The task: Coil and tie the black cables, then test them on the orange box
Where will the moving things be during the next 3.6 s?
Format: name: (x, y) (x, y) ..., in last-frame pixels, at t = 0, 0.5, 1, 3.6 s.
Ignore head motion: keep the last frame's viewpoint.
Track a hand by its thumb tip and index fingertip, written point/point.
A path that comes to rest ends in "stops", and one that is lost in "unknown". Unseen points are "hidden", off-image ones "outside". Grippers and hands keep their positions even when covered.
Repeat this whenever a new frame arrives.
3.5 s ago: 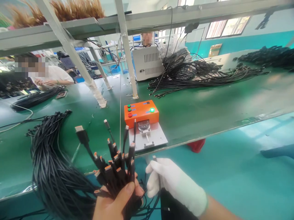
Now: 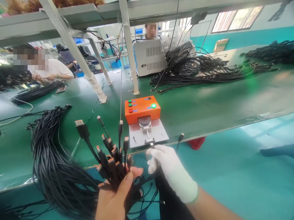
right hand: (149, 149)/(149, 156) (148, 145)/(146, 151) (148, 145)/(147, 153) (158, 157)/(158, 156)

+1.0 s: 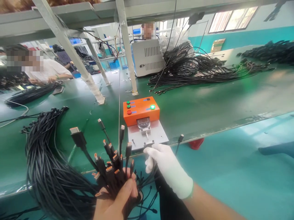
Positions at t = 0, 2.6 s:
bundle of black USB cables: (115, 175) (111, 180)
right hand: (148, 148)/(146, 157) (158, 160)/(158, 159)

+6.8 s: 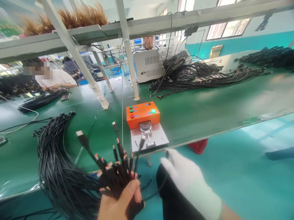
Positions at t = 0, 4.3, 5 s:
bundle of black USB cables: (118, 178) (120, 181) (110, 181)
left hand: (139, 179)/(137, 178) (139, 181)/(135, 179) (129, 174)/(130, 173)
right hand: (165, 156)/(166, 153) (167, 157)/(169, 144) (154, 151)/(148, 157)

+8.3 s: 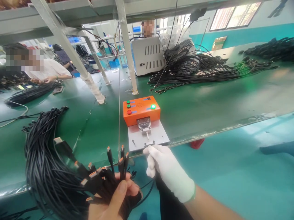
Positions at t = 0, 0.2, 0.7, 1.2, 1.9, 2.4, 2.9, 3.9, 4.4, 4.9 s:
bundle of black USB cables: (105, 183) (107, 183) (123, 186) (100, 189) (103, 184) (104, 182) (102, 185) (100, 191) (100, 191) (113, 179)
black USB cable: hidden hidden (145, 170) (153, 172) (153, 168) (152, 169) (152, 169) hidden hidden hidden
left hand: (127, 179)/(123, 175) (129, 180)/(126, 176) (140, 187)/(137, 184) (124, 183)/(123, 180) (128, 177)/(125, 175) (128, 177)/(124, 175) unknown
right hand: (148, 146)/(145, 152) (151, 151)/(146, 160) (145, 175)/(138, 172) (152, 151)/(145, 158) (152, 148)/(146, 156) (152, 146)/(145, 153) (151, 145)/(145, 152) (153, 150)/(149, 159) (151, 147)/(147, 154) (151, 148)/(146, 155)

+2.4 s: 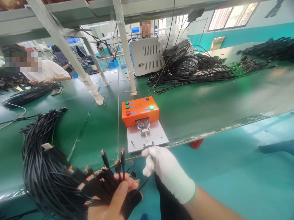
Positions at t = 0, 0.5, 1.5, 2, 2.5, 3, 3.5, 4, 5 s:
bundle of black USB cables: (102, 185) (101, 188) (98, 195) (99, 194) (111, 181) (125, 182) (118, 185) (110, 190) (123, 182)
black USB cable: hidden hidden hidden hidden hidden (147, 176) (153, 171) (152, 169) hidden
right hand: (151, 147)/(144, 154) (150, 146)/(144, 154) (152, 152)/(148, 160) (150, 148)/(146, 155) (150, 149)/(145, 157) (151, 172)/(143, 168) (149, 153)/(145, 159) (148, 149)/(144, 154) (165, 164)/(164, 145)

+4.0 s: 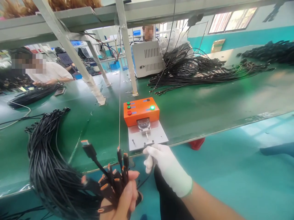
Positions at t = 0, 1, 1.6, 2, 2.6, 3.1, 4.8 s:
bundle of black USB cables: (113, 183) (124, 177) (115, 178) (115, 177) (116, 177) (122, 175) (108, 180)
black USB cable: hidden (143, 161) (154, 171) (153, 168) (153, 168) hidden hidden
black USB cable: hidden hidden hidden hidden hidden (140, 169) (152, 166)
left hand: (134, 179)/(134, 170) (138, 176)/(137, 175) (133, 176)/(131, 176) (133, 177)/(131, 176) (131, 175)/(130, 169) (137, 179)/(137, 176) (128, 176)/(128, 172)
right hand: (149, 147)/(144, 152) (164, 161)/(164, 143) (151, 150)/(147, 157) (149, 147)/(146, 153) (149, 148)/(145, 154) (160, 170)/(156, 149) (146, 148)/(146, 157)

